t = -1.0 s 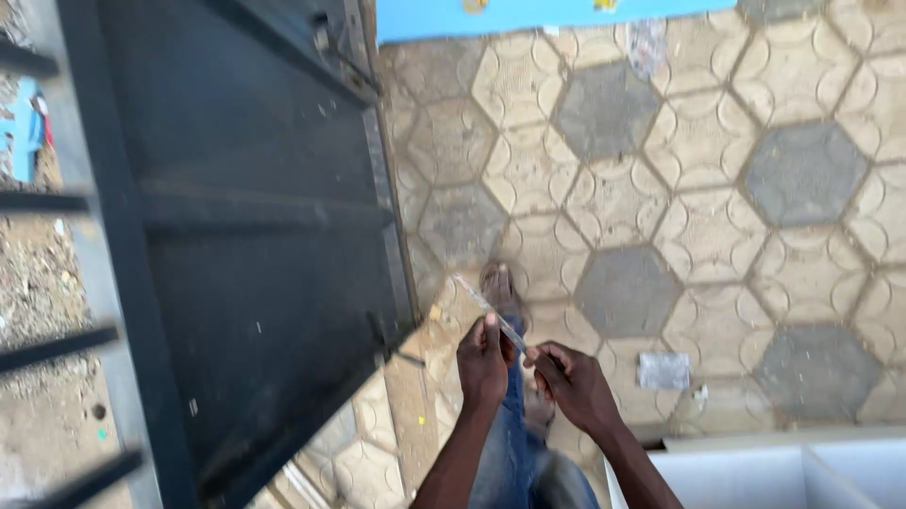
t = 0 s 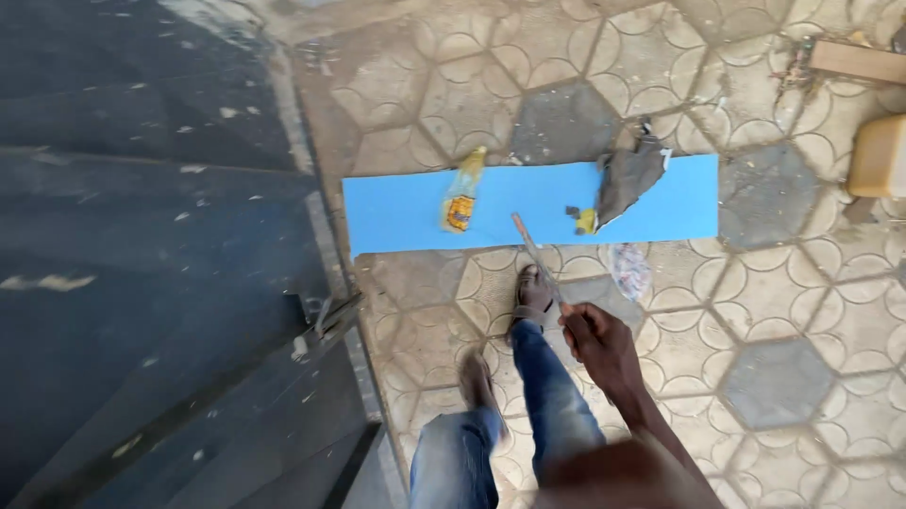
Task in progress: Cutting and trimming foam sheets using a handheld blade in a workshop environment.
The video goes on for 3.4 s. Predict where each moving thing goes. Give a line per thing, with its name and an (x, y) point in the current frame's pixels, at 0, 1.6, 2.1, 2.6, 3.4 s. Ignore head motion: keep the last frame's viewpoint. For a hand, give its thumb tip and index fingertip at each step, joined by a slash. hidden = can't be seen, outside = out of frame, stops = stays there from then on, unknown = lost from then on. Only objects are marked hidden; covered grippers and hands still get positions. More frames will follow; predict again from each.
thin metal blade: (539, 263) (539, 141) (516, 404) outside outside
long blue foam sheet: (531, 205) (485, 108) (485, 392) outside outside
left hand: (818, 454)/(813, 396) (378, 321)/(372, 299) outside outside outside
right hand: (573, 309)/(566, 329) (614, 238)/(591, 236) unknown

